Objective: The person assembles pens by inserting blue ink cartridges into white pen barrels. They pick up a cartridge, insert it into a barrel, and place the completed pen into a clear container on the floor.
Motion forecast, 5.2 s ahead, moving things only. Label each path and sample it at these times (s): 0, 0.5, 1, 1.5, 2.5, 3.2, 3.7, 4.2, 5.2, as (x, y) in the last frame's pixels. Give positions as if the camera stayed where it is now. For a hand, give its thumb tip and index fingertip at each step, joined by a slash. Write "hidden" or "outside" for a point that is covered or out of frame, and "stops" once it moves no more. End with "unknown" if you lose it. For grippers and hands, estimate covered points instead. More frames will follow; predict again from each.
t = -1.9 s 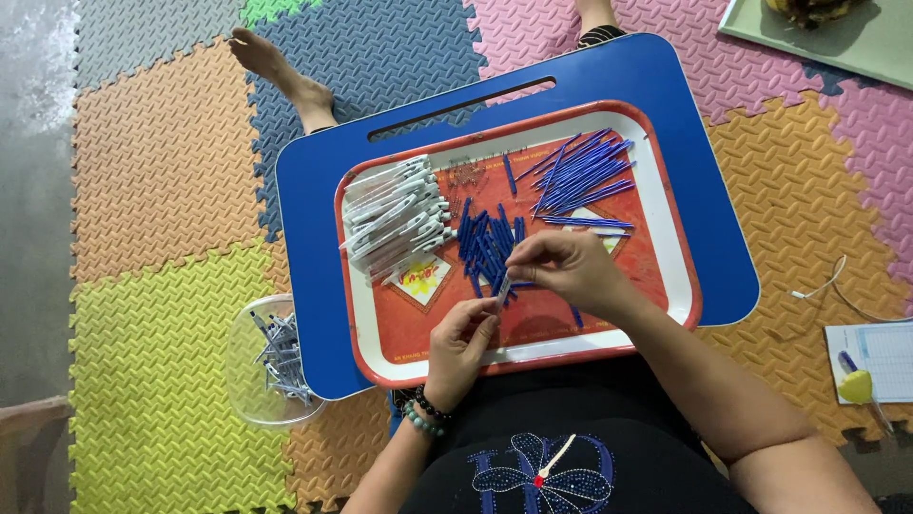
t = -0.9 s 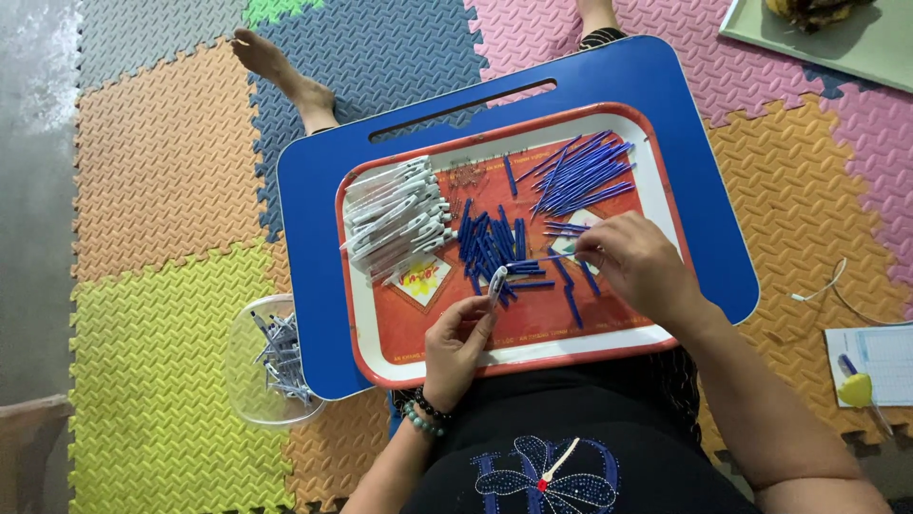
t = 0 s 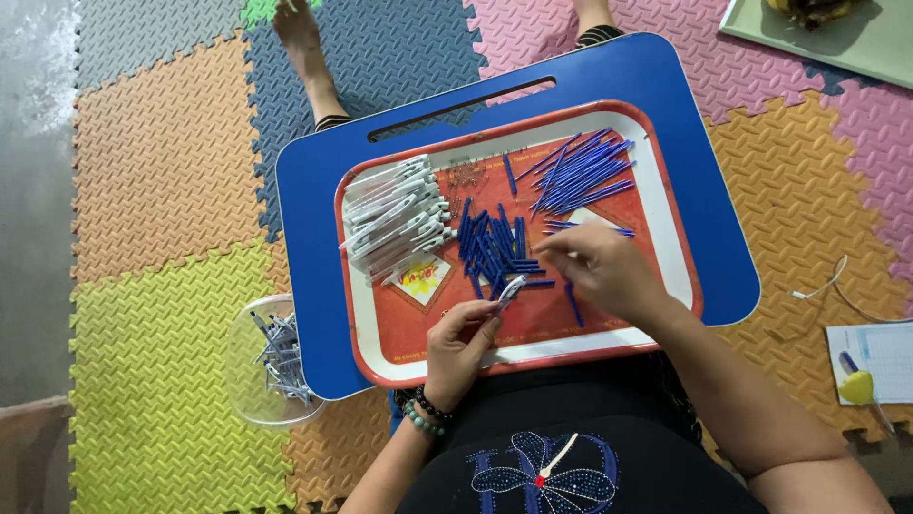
white pen barrel: (508, 293) (501, 286) (505, 289) (511, 292) (509, 289) (509, 289) (255, 301) hidden hidden
short blue pen plunger: (550, 263) (540, 261) (532, 268) (534, 271) (528, 270) hidden hidden hidden hidden
left hand: (500, 319)/(497, 306) (498, 315)/(491, 301) (501, 316)/(496, 305) (502, 318)/(498, 306) (499, 315)/(497, 305) (497, 316)/(496, 304) (264, 325)/(252, 322) (396, 277)/(396, 264) (479, 312)/(477, 304)
right hand: (545, 256)/(540, 251) (543, 268)/(547, 259) (545, 266)/(545, 252) (535, 257)/(539, 245) (526, 265)/(525, 271) (529, 267)/(524, 268) (548, 250)/(552, 244) (550, 240)/(551, 233) (521, 264)/(523, 263)

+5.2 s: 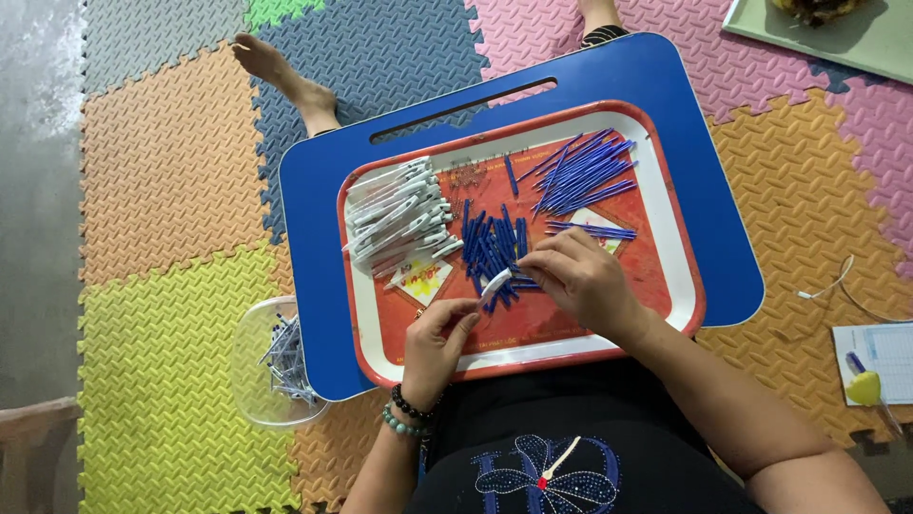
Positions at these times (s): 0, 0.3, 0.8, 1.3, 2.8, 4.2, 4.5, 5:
short blue pen plunger: hidden hidden hidden (587, 275) (587, 275) (523, 265) (523, 269) hidden
right hand: (523, 265)/(524, 264) (529, 266)/(528, 266) (534, 272)/(517, 273) (601, 234)/(604, 227) (580, 243)/(587, 238) (532, 257)/(533, 238) (528, 261)/(531, 248) (517, 274)/(515, 266)

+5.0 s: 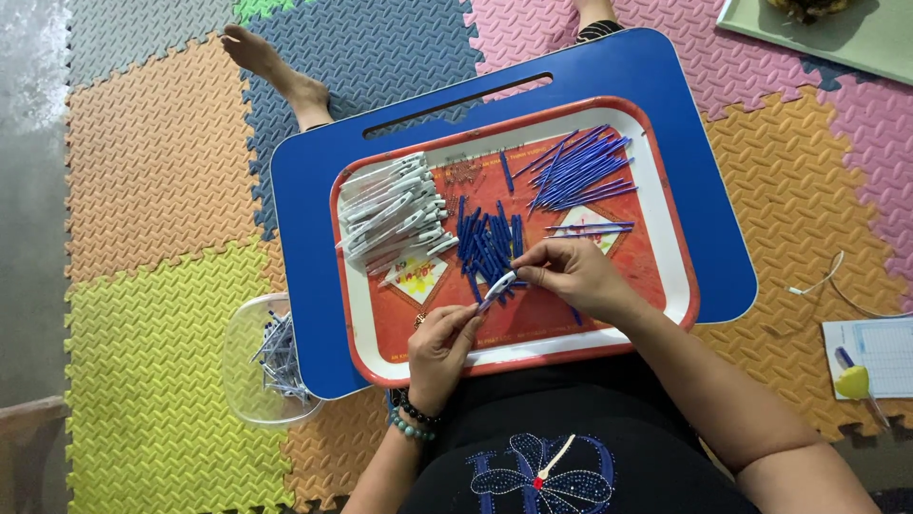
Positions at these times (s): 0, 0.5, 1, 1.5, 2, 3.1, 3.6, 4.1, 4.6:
white pen barrel: (496, 290) (498, 292) (439, 285) hidden hidden hidden hidden hidden hidden
white pen barrel: hidden hidden hidden hidden (440, 263) (480, 293) (486, 281) (496, 289) (485, 292)
thin blue ink cartridge: (589, 233) (589, 233) hidden hidden hidden (577, 236) (558, 246) (529, 268) hidden
left hand: (482, 318)/(478, 308) (480, 320)/(479, 311) (428, 315)/(431, 301) (288, 302)/(278, 293) (421, 291)/(426, 279) (465, 320)/(470, 308) stops
right hand: (514, 270)/(511, 262) (518, 278)/(512, 272) (530, 246)/(525, 238) (525, 203)/(533, 202) (530, 228)/(532, 221) (569, 233)/(561, 226) (569, 246)/(575, 238) (556, 254)/(556, 250) (541, 259)/(547, 234)

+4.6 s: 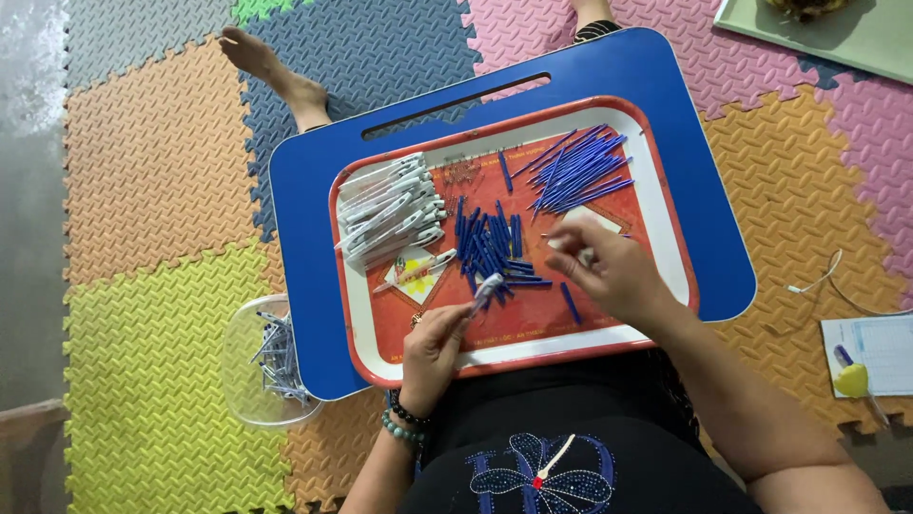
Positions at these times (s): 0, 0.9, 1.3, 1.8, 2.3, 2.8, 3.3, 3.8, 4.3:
short blue pen plunger: (571, 301) (559, 265) (529, 258) (524, 270) hidden hidden hidden hidden hidden
right hand: (540, 258)/(546, 234) (556, 276)/(549, 260) (533, 253)/(542, 233) (529, 259)/(534, 248) (521, 268)/(523, 273) (517, 273)/(525, 283) (516, 265)/(530, 284) (513, 262)/(535, 290) (513, 277)/(528, 287)

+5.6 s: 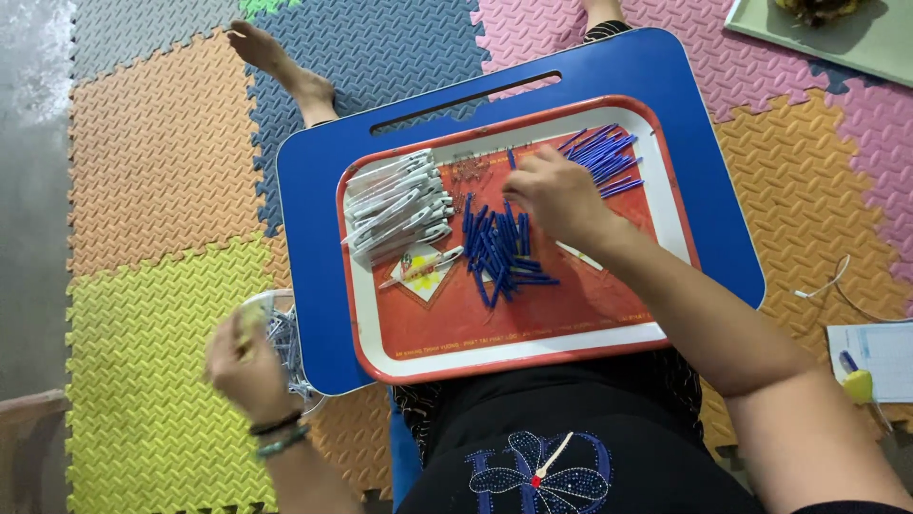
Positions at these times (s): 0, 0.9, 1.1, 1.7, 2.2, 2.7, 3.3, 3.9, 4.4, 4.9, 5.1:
white pen barrel: (422, 268) (454, 262) (462, 260) (491, 276) (459, 297) (494, 275) (497, 278) (456, 264) (492, 277) stops
thin blue ink cartridge: (607, 233) (607, 233) (607, 233) (607, 233) (595, 235) (578, 242) (538, 245) hidden hidden hidden hidden
short blue pen plunger: hidden hidden hidden hidden hidden hidden hidden hidden (527, 222) (519, 240) (520, 249)
left hand: (253, 322)/(236, 313) (439, 299)/(445, 285) (445, 298)/(453, 284) (463, 311)/(476, 297) (464, 313)/(473, 301) (466, 309)/(477, 294) (467, 310)/(480, 296) (446, 302)/(453, 285) (467, 310)/(476, 294) stops
right hand: (503, 195)/(511, 195) (484, 217)/(489, 212) (491, 231)/(494, 228) (517, 244)/(515, 245) (574, 226)/(574, 221) (570, 245)/(572, 239) (533, 234)/(531, 229) (498, 270)/(494, 275) (522, 229)/(524, 204) (527, 232)/(525, 227) (525, 236)/(523, 239)

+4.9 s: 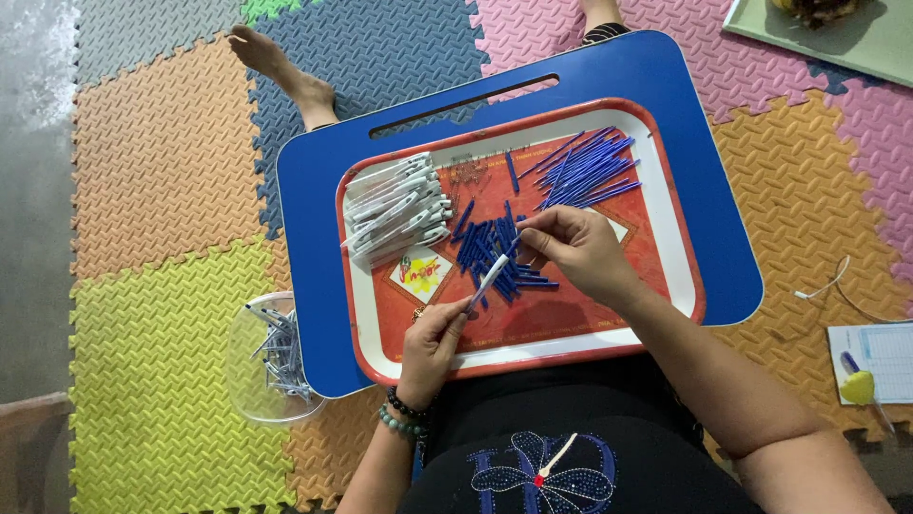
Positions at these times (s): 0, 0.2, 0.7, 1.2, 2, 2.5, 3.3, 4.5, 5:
white pen barrel: (489, 280) (492, 281) (493, 281) (393, 310) hidden hidden hidden hidden hidden
white pen barrel: hidden hidden hidden hidden (395, 231) (423, 250) (486, 278) (482, 275) (492, 282)
left hand: (463, 315)/(473, 300) (466, 315)/(475, 300) (466, 317)/(475, 301) (403, 313)/(413, 292) (376, 253)/(375, 243) (416, 273)/(422, 265) (467, 304)/(473, 296) (464, 305)/(470, 296) (470, 310)/(476, 298)
right hand: (523, 234)/(521, 229) (520, 238)/(519, 241) (511, 252)/(511, 259) (532, 213)/(525, 210) (498, 187)/(506, 189) (519, 224)/(521, 219) (511, 256)/(504, 257) (526, 238)/(532, 232) (526, 232)/(526, 231)

